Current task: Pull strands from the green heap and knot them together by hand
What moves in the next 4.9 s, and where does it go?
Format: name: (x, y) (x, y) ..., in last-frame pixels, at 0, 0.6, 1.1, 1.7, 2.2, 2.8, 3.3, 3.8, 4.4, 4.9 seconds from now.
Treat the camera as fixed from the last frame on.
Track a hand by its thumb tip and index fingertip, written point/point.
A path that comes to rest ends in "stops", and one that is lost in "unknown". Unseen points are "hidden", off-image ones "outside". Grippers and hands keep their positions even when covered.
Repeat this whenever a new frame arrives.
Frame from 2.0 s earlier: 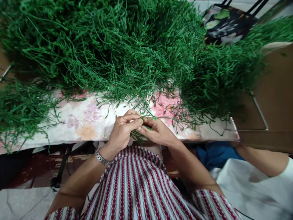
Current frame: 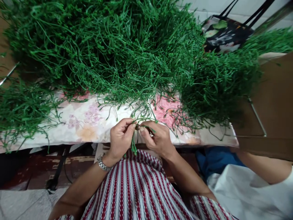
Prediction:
small bunch of green strands: (136, 130) (138, 130) (137, 133) (141, 131) (141, 161) (135, 130) (136, 130) (139, 131) (126, 137) (124, 137)
left hand: (135, 124)/(135, 122) (136, 128)/(138, 131) (134, 129)/(134, 134) (134, 126)/(139, 126) (131, 147)/(132, 157) (134, 123)/(135, 125) (134, 124)/(136, 125) (135, 128)/(137, 128) (138, 131)/(135, 131) (137, 133)/(134, 132)
right hand: (141, 128)/(139, 127) (138, 131)/(139, 133) (142, 130)/(143, 133) (137, 129)/(136, 127) (146, 155)/(148, 159) (132, 129)/(133, 127) (134, 130)/(134, 130) (137, 131)/(138, 132) (139, 137)/(139, 139) (139, 140)/(140, 140)

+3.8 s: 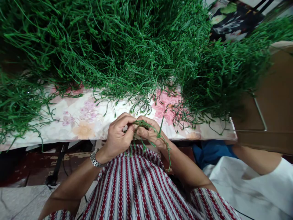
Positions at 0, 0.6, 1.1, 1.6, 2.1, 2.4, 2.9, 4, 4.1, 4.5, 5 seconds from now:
small bunch of green strands: (140, 128) (125, 134) (123, 135) (131, 138) (140, 134) (143, 145) (123, 133) (140, 128) (141, 129) (141, 133) (127, 123)
left hand: (135, 125)/(137, 125) (138, 129)/(135, 129) (138, 130)/(134, 130) (139, 131)/(138, 127) (135, 131)/(135, 134) (135, 142)/(130, 145) (123, 130)/(121, 132) (141, 123)/(139, 123) (141, 124)/(140, 123) (142, 128)/(143, 129) (126, 110)/(123, 113)
right hand: (137, 129)/(138, 128) (139, 134)/(139, 136) (140, 138)/(140, 138) (139, 133)/(139, 133) (140, 133)/(140, 134) (142, 144)/(145, 146) (206, 113)/(212, 103) (180, 124)/(151, 126) (168, 119)/(150, 121) (139, 133)/(142, 136) (153, 126)/(149, 129)

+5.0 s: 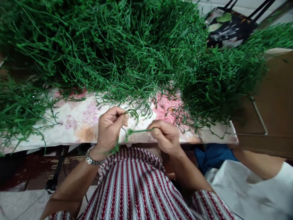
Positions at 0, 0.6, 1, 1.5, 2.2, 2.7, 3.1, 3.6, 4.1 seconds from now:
small bunch of green strands: (128, 127) (135, 124) (139, 126) (146, 128) (152, 127) (146, 133) (136, 132) (141, 125) (135, 123)
left hand: (128, 115)/(125, 117) (138, 122)/(135, 122) (140, 120)/(137, 120) (144, 123)/(141, 125) (139, 129)/(139, 136) (142, 140)/(136, 147) (137, 130)/(134, 136) (138, 129)/(138, 131) (132, 126)/(132, 129)
right hand: (154, 130)/(150, 133) (137, 131)/(135, 131) (139, 132)/(137, 126) (143, 133)/(141, 132) (144, 132)/(140, 129) (145, 145)/(148, 149) (141, 137)/(138, 136) (138, 137)/(136, 135) (139, 148)/(139, 151)

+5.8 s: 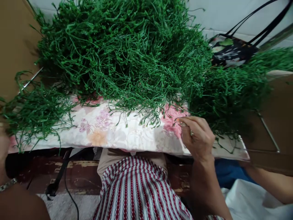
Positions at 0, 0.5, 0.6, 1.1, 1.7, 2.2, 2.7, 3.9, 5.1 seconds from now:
tangled bunch of budded green strands: hidden hidden hidden (162, 103) (172, 114) (151, 106) (123, 116) (154, 128) (155, 134)
right hand: (184, 124)/(179, 120) (169, 101)/(166, 99) (170, 101)/(168, 97) (169, 102)/(169, 99) (180, 128)/(181, 126) (158, 128)/(149, 122) (164, 111)/(162, 104) (172, 126)/(166, 126) (163, 135)/(163, 132)

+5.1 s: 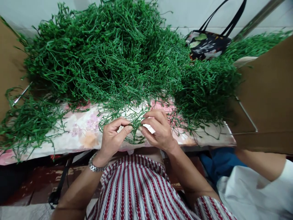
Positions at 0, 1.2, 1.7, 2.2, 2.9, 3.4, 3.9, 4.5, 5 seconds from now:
tangled bunch of budded green strands: (135, 127) (136, 132) (135, 138) (135, 140) (119, 149) (135, 139) (139, 138) (143, 137) (137, 141)
left hand: (132, 126)/(131, 128) (132, 132)/(138, 127) (131, 131)/(135, 135) (131, 131)/(133, 135) (123, 140)/(125, 146) (132, 134)/(135, 137) unknown
right hand: (142, 127)/(142, 124) (142, 127)/(141, 128) (137, 134)/(134, 127) (145, 130)/(138, 120) (152, 139)/(152, 143) (137, 136)/(134, 132) (184, 132)/(181, 135) (171, 122)/(166, 117) (138, 133)/(139, 135)

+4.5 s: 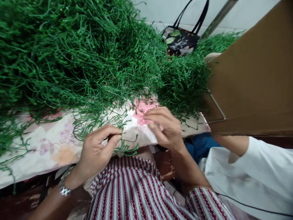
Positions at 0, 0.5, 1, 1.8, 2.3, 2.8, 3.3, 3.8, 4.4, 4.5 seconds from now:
tangled bunch of budded green strands: (125, 143) (119, 148) (112, 158) (115, 144) (115, 146) (116, 144) (116, 145) (115, 154) (112, 145) (112, 144)
left hand: (118, 135)/(121, 136) (115, 136)/(117, 140) (114, 143)/(112, 148) (115, 140)/(115, 134) (114, 141)/(115, 144) (114, 146)/(113, 148) (110, 146)/(116, 145) (104, 151)/(107, 159) (108, 138)/(106, 140) (109, 137)/(108, 139)
right hand: (152, 122)/(147, 117) (119, 139)/(120, 140) (128, 138)/(125, 141) (120, 138)/(119, 140) (117, 144)/(119, 144) (116, 147)/(118, 148) (120, 147)/(124, 152) (139, 151)/(141, 159) (165, 109)/(165, 105) (126, 136)/(124, 127)

